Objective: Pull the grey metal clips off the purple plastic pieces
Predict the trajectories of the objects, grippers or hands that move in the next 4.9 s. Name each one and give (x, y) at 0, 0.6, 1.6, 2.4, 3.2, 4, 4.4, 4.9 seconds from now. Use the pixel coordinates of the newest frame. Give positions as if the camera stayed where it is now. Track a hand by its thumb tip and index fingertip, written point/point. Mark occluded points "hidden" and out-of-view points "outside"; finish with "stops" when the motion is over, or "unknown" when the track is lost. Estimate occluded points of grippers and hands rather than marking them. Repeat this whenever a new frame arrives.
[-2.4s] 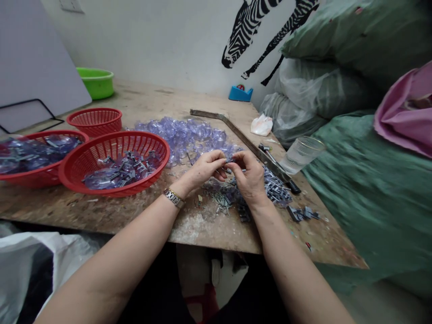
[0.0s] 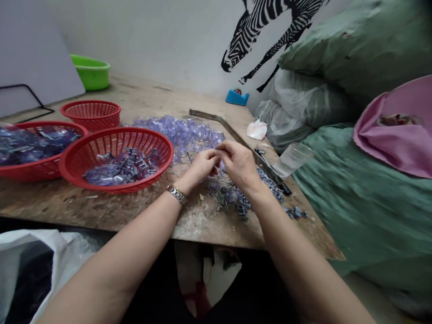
grey metal clip: hidden hidden (241, 168) (234, 162) (230, 162) stops
right hand: (219, 151)/(213, 152) (235, 167)/(245, 169) (247, 169)/(240, 166) (236, 161)/(240, 159) (229, 163)/(230, 163) (231, 163)/(232, 163) (232, 162)/(234, 164) (230, 163)/(234, 166)

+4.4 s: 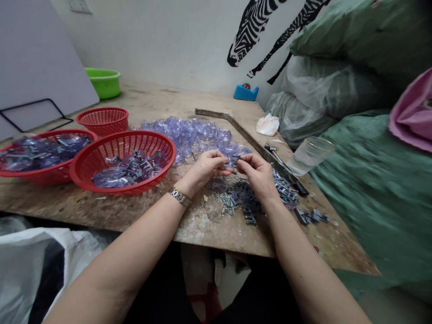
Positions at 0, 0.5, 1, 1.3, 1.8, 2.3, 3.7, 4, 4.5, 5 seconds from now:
left hand: (230, 160)/(224, 160) (235, 160)/(224, 162) (230, 160)/(226, 162) (229, 159)/(225, 161) (230, 160)/(226, 162) (231, 160)/(228, 162) (236, 160)/(232, 165) (237, 161)/(232, 168) stops

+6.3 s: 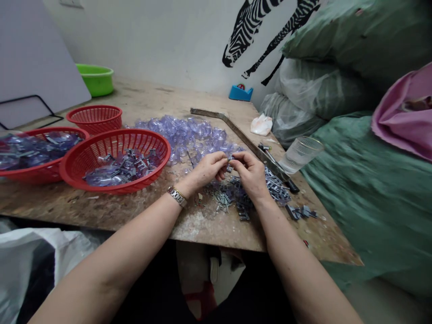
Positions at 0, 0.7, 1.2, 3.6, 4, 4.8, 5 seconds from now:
right hand: (230, 161)/(231, 159) (231, 161)/(234, 158) (228, 164)/(231, 158) (207, 169)/(200, 162) (267, 194)/(261, 189) stops

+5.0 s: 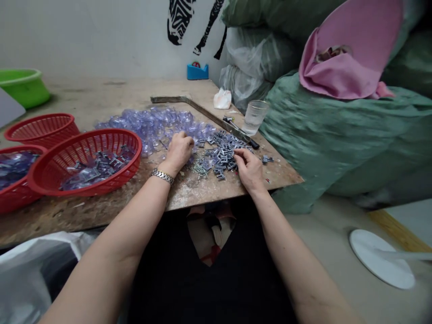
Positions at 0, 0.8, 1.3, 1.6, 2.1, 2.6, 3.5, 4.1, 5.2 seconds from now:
purple plastic piece: (194, 141) (185, 138) (184, 137) (184, 134) (185, 134) (184, 133) (192, 137) stops
left hand: (191, 144)/(194, 148) (184, 134)/(182, 135) (186, 131)/(183, 133) (185, 132)/(183, 133) (187, 132)/(184, 134) (186, 133)/(183, 134) (192, 133)/(190, 135) stops
right hand: (236, 156)/(232, 153) (230, 155)/(225, 155) (205, 145)/(202, 147) (202, 143)/(202, 147) (203, 144)/(204, 147) (205, 143)/(203, 146) (195, 138)/(201, 143) (197, 137)/(204, 140) (197, 135)/(202, 139)

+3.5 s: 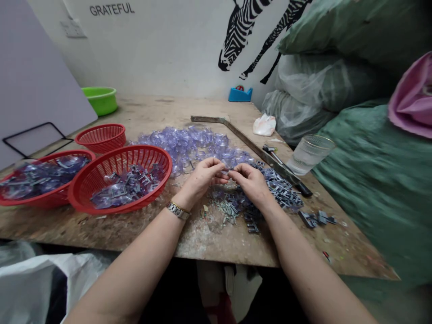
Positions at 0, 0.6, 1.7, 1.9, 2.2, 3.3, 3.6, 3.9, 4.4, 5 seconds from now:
left hand: (226, 165)/(223, 167) (228, 167)/(223, 170) (227, 167)/(223, 170) (226, 169)/(223, 170) (224, 170)/(221, 174) (232, 169)/(223, 173) (230, 170)/(226, 175) stops
right hand: (229, 171)/(235, 177) (232, 171)/(239, 176) (232, 169)/(236, 173) (232, 169)/(237, 173) (233, 168)/(238, 172) (232, 170)/(234, 174) (233, 170)/(235, 175) (235, 171)/(236, 176) (236, 170)/(237, 175) (228, 172)/(228, 166)

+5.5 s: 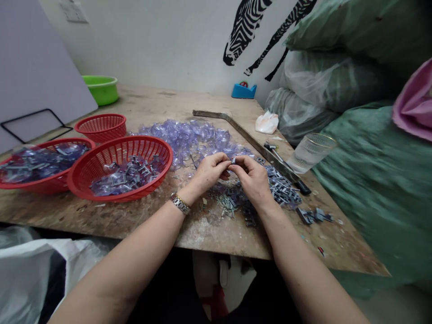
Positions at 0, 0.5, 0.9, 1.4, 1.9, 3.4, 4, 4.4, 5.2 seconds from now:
left hand: (231, 163)/(228, 168) (233, 164)/(228, 169) (237, 164)/(229, 170) (231, 163)/(229, 166) (232, 166)/(228, 171) (224, 150)/(223, 152) (230, 167)/(232, 170) (237, 169)/(232, 176) (235, 169)/(233, 172)
right hand: (230, 165)/(231, 164) (233, 165)/(234, 166) (234, 163)/(235, 166) (233, 164)/(237, 161) (235, 164)/(237, 165) (237, 180)/(237, 177) (238, 172)/(240, 176) (238, 166)/(240, 168) (237, 169)/(236, 169)

